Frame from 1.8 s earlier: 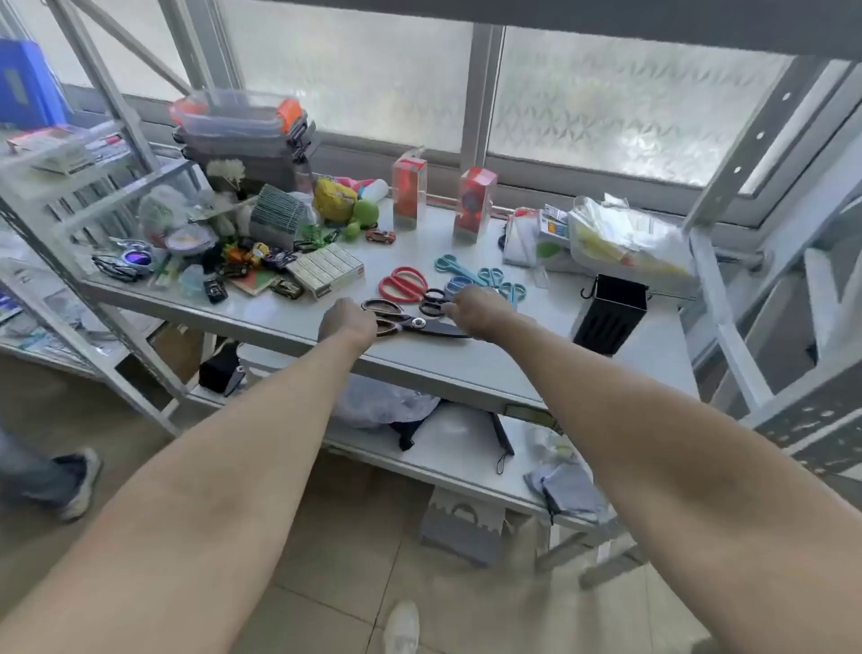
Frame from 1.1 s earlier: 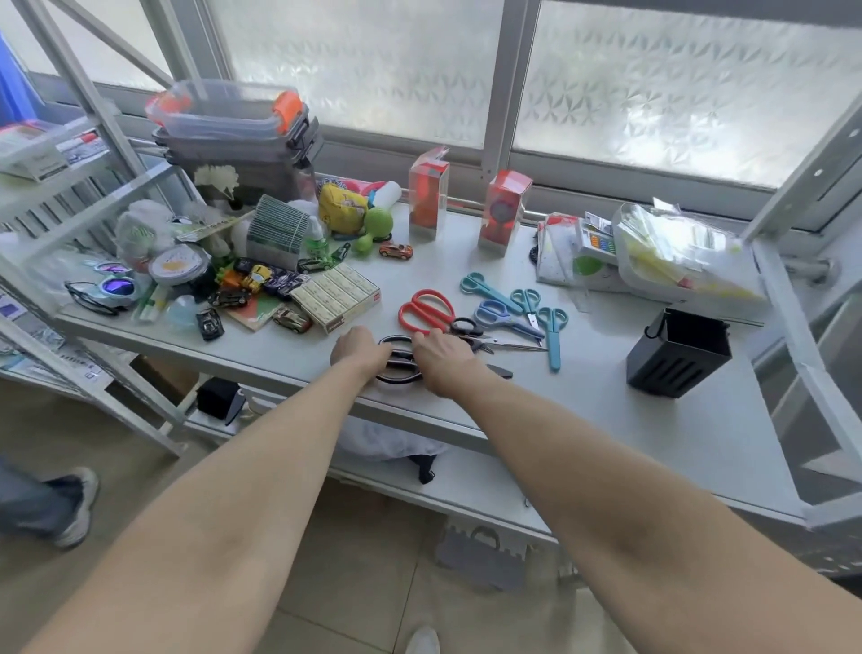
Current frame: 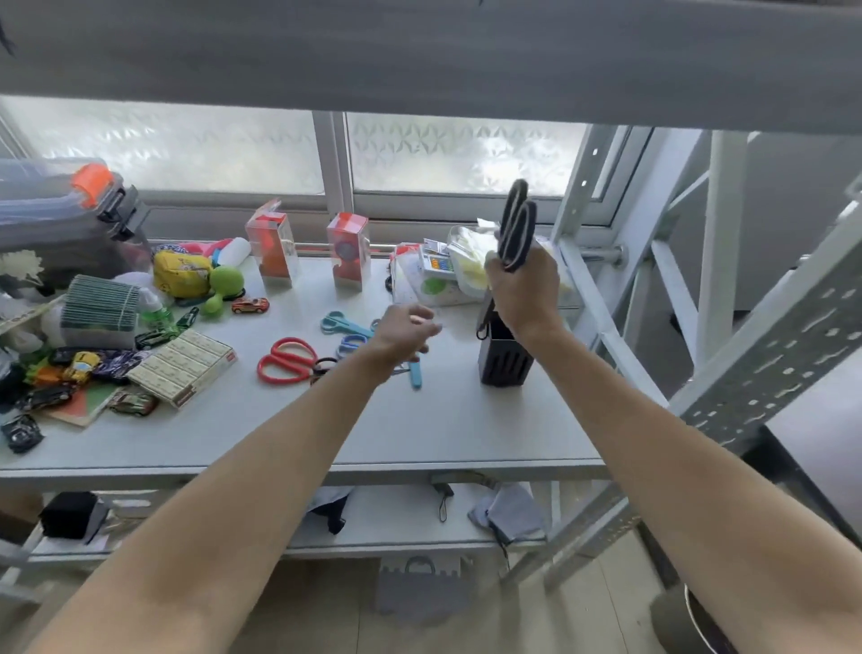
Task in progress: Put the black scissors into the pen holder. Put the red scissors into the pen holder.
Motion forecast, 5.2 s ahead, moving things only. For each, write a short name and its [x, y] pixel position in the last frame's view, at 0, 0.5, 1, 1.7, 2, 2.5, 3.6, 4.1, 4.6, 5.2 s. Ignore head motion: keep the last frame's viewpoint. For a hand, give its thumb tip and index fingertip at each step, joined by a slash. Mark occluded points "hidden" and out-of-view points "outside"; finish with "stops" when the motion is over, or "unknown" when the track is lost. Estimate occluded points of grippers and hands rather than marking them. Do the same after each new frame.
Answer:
large black scissors: [515, 236] [514, 277] [495, 294] [499, 316] stops
red scissors: [292, 361] [292, 361] [292, 361] [292, 361] [292, 361] [292, 361] [276, 344] [369, 283] [571, 237] [515, 299]
left hand: [437, 325]/[431, 320] [501, 353]/[490, 306] [496, 357]/[493, 320] [497, 356]/[491, 315] [477, 358]/[469, 323] [284, 366]/[271, 350] [264, 329]/[267, 341] [302, 274]/[314, 288] [491, 356]/[470, 308] [498, 349]/[493, 317]
right hand: [493, 258]/[484, 256] [502, 294]/[506, 300] [484, 292]/[489, 304] [524, 282]/[504, 314] [542, 245]/[519, 272] [349, 358]/[347, 353] [301, 352]/[295, 339] [357, 293]/[366, 280] [565, 235]/[565, 233] [517, 290]/[513, 315]

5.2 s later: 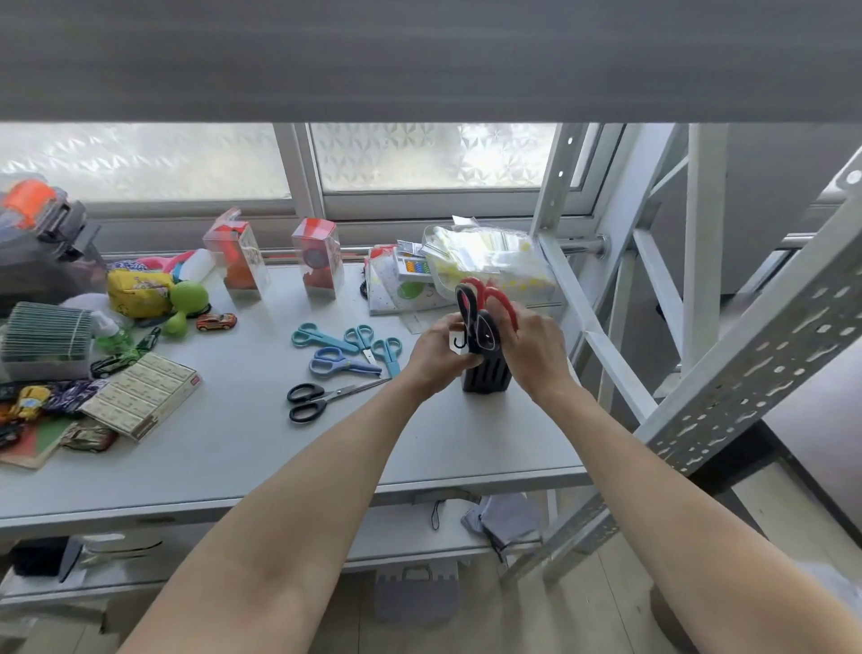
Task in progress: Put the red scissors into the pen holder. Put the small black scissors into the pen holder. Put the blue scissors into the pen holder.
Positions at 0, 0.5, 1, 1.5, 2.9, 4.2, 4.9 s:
red scissors: [493, 303] [492, 322] [487, 322] stops
small black scissors: [323, 398] [323, 398] [323, 398] [323, 398] [563, 277] hidden [506, 333]
black slotted pen holder: [488, 365] [487, 366] [459, 363] [459, 363] [496, 361] [463, 361] [463, 361]
left hand: [478, 358]/[472, 323] [480, 358]/[471, 323] [395, 353]/[392, 341] [276, 405]/[276, 400] [482, 360]/[467, 322] [361, 350]/[362, 341] [319, 361]/[306, 340]
right hand: [493, 296]/[491, 321] [507, 298]/[500, 335] [465, 263]/[448, 277] [343, 396]/[332, 378] [545, 273]/[540, 287] [465, 317]/[452, 331] [366, 349]/[361, 341]

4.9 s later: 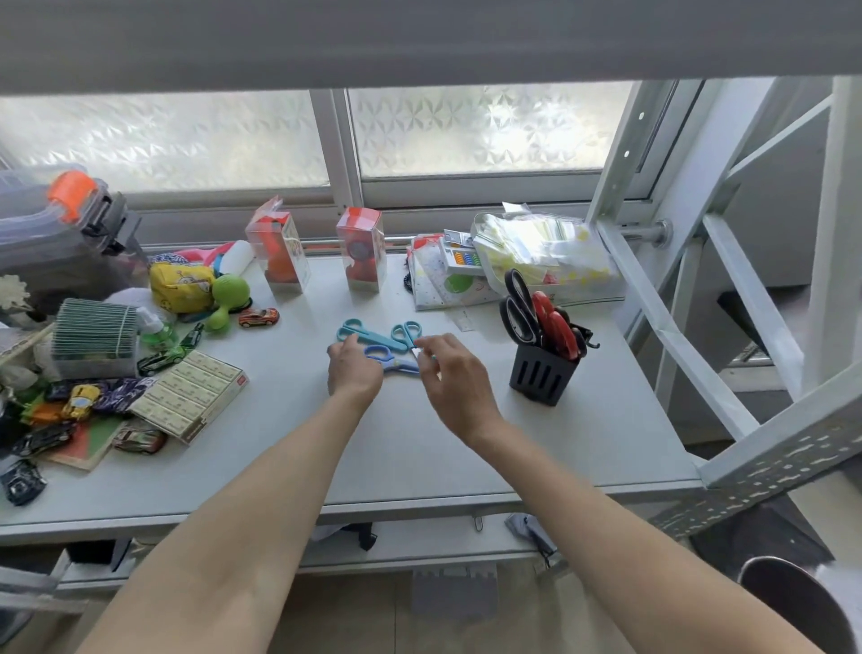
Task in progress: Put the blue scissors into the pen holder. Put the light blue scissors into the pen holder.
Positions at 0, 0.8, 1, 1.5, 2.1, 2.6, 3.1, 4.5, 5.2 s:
blue scissors: [391, 360] [435, 406] [505, 405] [631, 287] [589, 324] [577, 329] stops
light blue capped scissors: [467, 369] [467, 369] [467, 369] [467, 369] [467, 369] [467, 369] [456, 362] [676, 301] [598, 306]
black slotted pen holder: [544, 369] [544, 369] [544, 369] [556, 371] [552, 373] [553, 373] [550, 372] [554, 374] [563, 374]
left hand: [368, 361]/[353, 337] [438, 385]/[431, 396] [486, 359]/[481, 379] [536, 368]/[531, 337] [545, 366]/[545, 348] [552, 369]/[540, 340] [418, 364]/[429, 334] [537, 372]/[529, 334] [545, 370]/[534, 331]
right hand: [424, 351]/[418, 342] [435, 410]/[438, 386] [491, 407]/[497, 387] [613, 298]/[624, 253] [572, 336]/[566, 312] [596, 335]/[585, 319] [465, 386]/[460, 367] [650, 290]/[629, 301] [597, 283]/[600, 335]

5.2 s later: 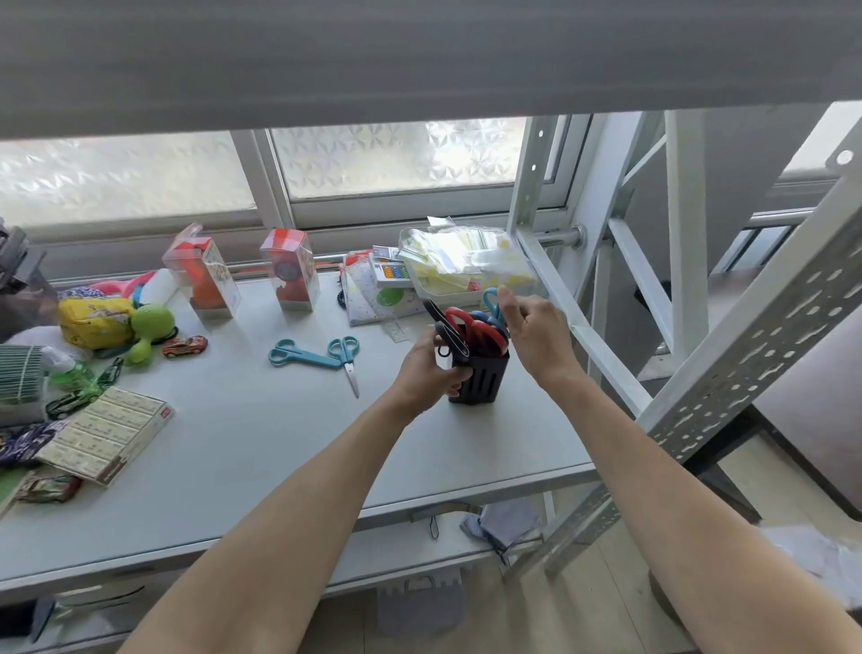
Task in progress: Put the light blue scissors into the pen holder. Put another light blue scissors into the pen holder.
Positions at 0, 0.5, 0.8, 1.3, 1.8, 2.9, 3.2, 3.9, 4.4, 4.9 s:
light blue capped scissors: [494, 307] [465, 313] [504, 320] [487, 327] [494, 337] [494, 337] [494, 337] [494, 337] [494, 337] hidden
light blue bare-blade scissors: [347, 359] [347, 359] [347, 359] [347, 359] [347, 359] [383, 411] [410, 421] [569, 288] [505, 303] [488, 325]
left hand: [467, 372]/[455, 336] [464, 375]/[451, 341] [463, 374]/[451, 340] [464, 374]/[452, 340] [368, 368]/[367, 348] [367, 407]/[371, 400] [400, 396]/[404, 405] [469, 376]/[458, 340] stops
right hand: [500, 286]/[507, 334] [490, 307]/[499, 348] [521, 274]/[518, 311] [499, 311]/[499, 345] [484, 347]/[474, 366] [396, 430]/[391, 403] [417, 438]/[408, 408] [549, 296]/[576, 268] [500, 295]/[496, 310] [499, 314]/[496, 324]

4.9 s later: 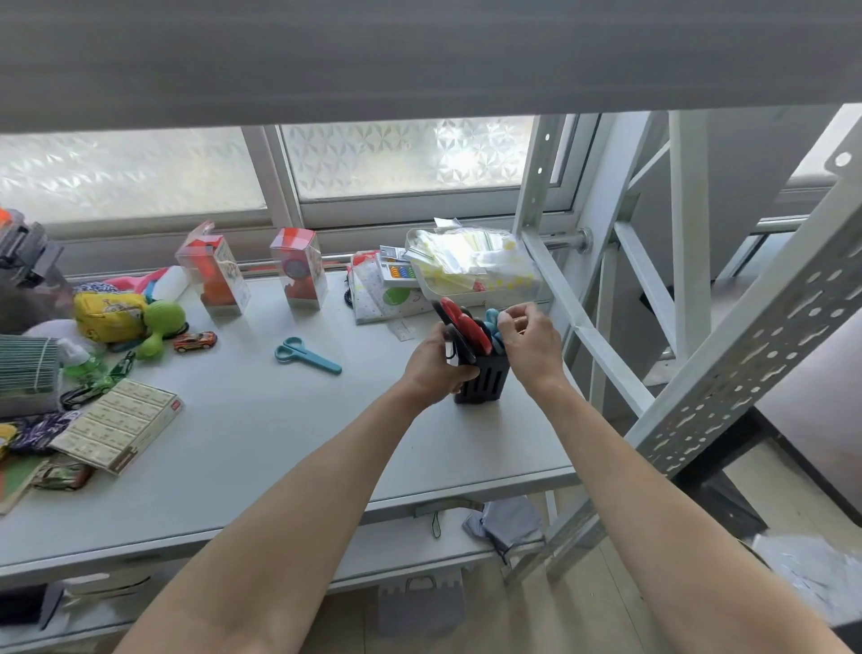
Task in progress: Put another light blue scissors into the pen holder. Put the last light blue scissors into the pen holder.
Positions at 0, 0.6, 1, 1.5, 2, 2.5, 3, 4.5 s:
light blue capped scissors: [304, 355] [304, 355] [304, 354] [314, 394] [412, 392] [568, 292] [513, 284] [498, 325]
left hand: [472, 372]/[463, 339] [337, 368]/[336, 348] [277, 371]/[293, 335] [304, 391]/[298, 385] [370, 368]/[374, 379] [482, 369]/[463, 335] [485, 368]/[472, 339] [496, 361]/[470, 305]
right hand: [504, 313]/[500, 323] [395, 343]/[391, 341] [328, 370]/[314, 355] [329, 410]/[329, 388] [409, 402]/[413, 392] [568, 285]/[560, 295] [509, 291]/[511, 300] [504, 350]/[471, 301]

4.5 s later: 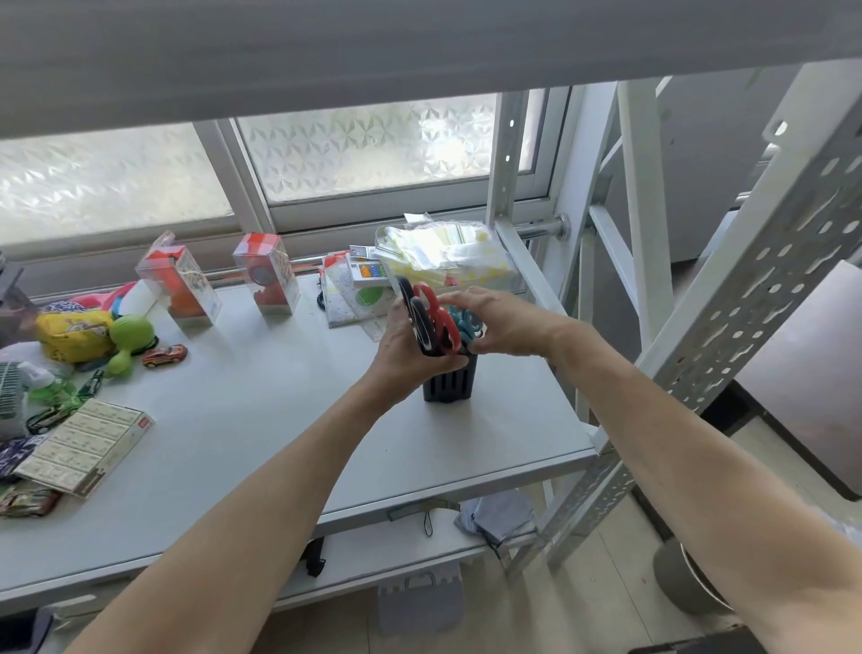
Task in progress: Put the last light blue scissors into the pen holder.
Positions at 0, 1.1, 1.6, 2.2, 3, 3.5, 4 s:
large black scissors: [419, 320] [410, 323] [403, 326] [406, 328] [404, 331] [400, 319] [397, 317]
red scissors: [439, 320] [424, 319] [416, 318] [418, 320] [419, 328] [417, 320] [411, 321]
light blue capped scissors: [465, 321] [444, 329] [442, 311] [435, 315] [449, 332] [448, 334] [434, 333]
left hand: [462, 358]/[433, 302] [453, 347]/[401, 306] [440, 342]/[404, 311] [443, 345]/[422, 311] [441, 375]/[421, 317] [439, 354]/[410, 293] [432, 393]/[416, 343]
right hand: [471, 346]/[435, 297] [439, 348]/[422, 314] [434, 327]/[423, 307] [425, 312]/[432, 323] [436, 358]/[422, 312] [440, 351]/[429, 322] [447, 370]/[464, 299]

